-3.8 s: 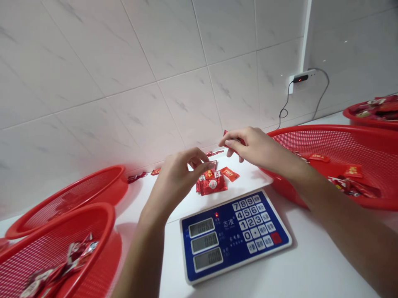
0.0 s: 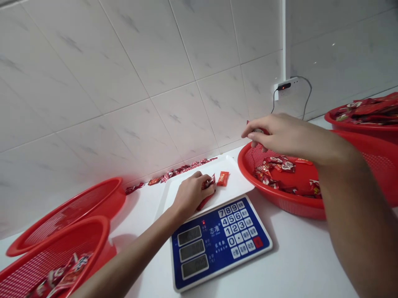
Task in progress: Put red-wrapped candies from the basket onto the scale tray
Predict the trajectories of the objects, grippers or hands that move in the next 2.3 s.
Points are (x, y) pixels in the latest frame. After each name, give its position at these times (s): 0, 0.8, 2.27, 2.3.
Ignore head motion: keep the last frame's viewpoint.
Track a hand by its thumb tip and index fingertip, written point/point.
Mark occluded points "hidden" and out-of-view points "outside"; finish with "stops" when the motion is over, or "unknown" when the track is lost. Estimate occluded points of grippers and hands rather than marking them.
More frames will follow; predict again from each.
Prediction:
small pile of red-wrapped candies: (209, 189) (227, 177) (207, 189) (207, 189)
left hand: (214, 184)/(212, 188) (227, 174)/(223, 177) (209, 191)/(208, 191) (208, 191)/(208, 192)
right hand: (250, 137)/(243, 138) (244, 143)/(237, 145) (229, 163)/(224, 171) (228, 163)/(224, 171)

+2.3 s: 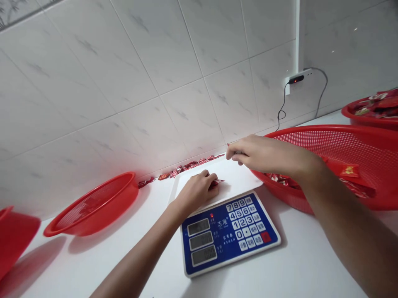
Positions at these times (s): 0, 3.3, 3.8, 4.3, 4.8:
red candy with white label: hidden (203, 175) (200, 163) (198, 190) (198, 190)
left hand: (217, 185)/(216, 186) (190, 189)/(184, 176) (196, 168)/(199, 170) (193, 185)/(193, 171) (171, 167)/(171, 165)
right hand: (237, 159)/(233, 166) (210, 173)/(209, 174) (209, 167)/(206, 161) (223, 162)/(220, 155) (269, 152)/(269, 149)

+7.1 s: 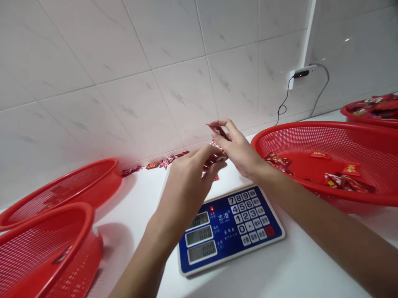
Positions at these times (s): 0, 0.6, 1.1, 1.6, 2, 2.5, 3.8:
dark red candy packet: (215, 159) (204, 161) (218, 171) stops
dark red candy packet: (215, 129) (215, 128) (203, 146) (201, 147) (207, 149) (195, 157) (188, 179)
dark red candy packet: hidden (231, 153) (230, 167) (232, 161) (234, 157) (228, 148) (195, 150)
left hand: (224, 163)/(224, 158) (202, 159)/(202, 162) (205, 149)/(199, 146) (200, 150)/(196, 148) (209, 159)/(203, 150) (194, 160)/(188, 161) (200, 153)/(192, 156)
right hand: (211, 133)/(210, 126) (208, 132)/(217, 142) (197, 157)/(205, 162) (196, 153)/(200, 156) (207, 143)/(206, 139) (220, 143)/(214, 132) (201, 152)/(199, 155)

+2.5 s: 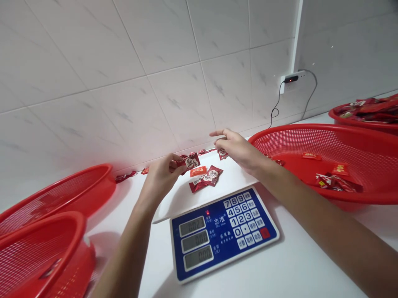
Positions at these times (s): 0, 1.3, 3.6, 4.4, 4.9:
dark red candy packet: (190, 161) (184, 184) stops
dark red candy packet: (222, 151) (189, 155) hidden hidden hidden
handful of red-wrapped candies: hidden hidden (305, 173) (283, 141) (190, 145)
left hand: (189, 165)/(183, 165) (194, 158)/(186, 161) (176, 151)/(176, 156) (177, 151)/(178, 154) (200, 156)/(191, 145)
right hand: (214, 147)/(209, 136) (195, 157)/(193, 160) (317, 170)/(305, 165) (281, 144)/(280, 137) (183, 151)/(189, 140)

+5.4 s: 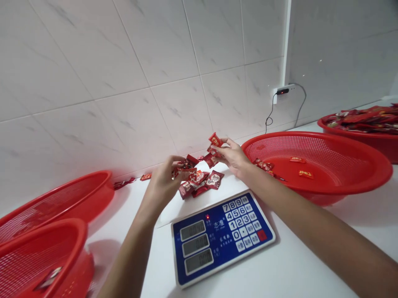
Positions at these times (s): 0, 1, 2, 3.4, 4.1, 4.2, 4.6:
handful of red-wrapped candies: (214, 149) (218, 147) (211, 150) (209, 147) (208, 156) (209, 155) (213, 154)
red-wrapped candy packets: (187, 163) (165, 159) (198, 165) (191, 162) (184, 161) stops
left hand: (189, 171)/(186, 162) (178, 148)/(176, 162) (213, 170)/(207, 159) (198, 166)/(202, 159) (195, 163)/(194, 158) (195, 162)/(193, 158) (193, 162)/(189, 157)
right hand: (210, 146)/(217, 142) (211, 143)/(218, 138) (203, 152)/(208, 144) (197, 151)/(199, 148) (198, 163)/(196, 162) (199, 164)/(198, 163) (200, 160)/(204, 162)

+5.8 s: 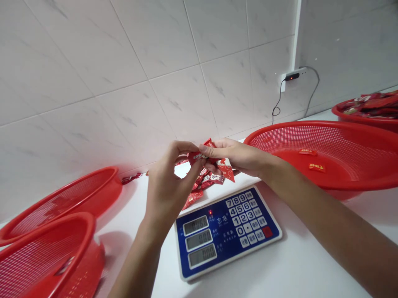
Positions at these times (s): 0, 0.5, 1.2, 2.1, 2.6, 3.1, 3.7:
handful of red-wrapped candies: (215, 157) (214, 158) (231, 130) stops
pile of mixed red candies: (204, 182) (204, 182) (213, 174) (199, 180) (201, 182) (204, 177) (211, 175)
left hand: (202, 160)/(199, 150) (203, 160)/(200, 151) (226, 185)/(222, 165) (208, 160)/(205, 169) (196, 175)/(200, 176) (212, 186)/(202, 158) (220, 178)/(216, 169)
right hand: (193, 147)/(209, 165) (194, 149)/(209, 165) (216, 107)/(225, 129) (215, 113)/(220, 132) (214, 114)/(219, 131) (213, 115)/(220, 132) (215, 115)/(223, 133)

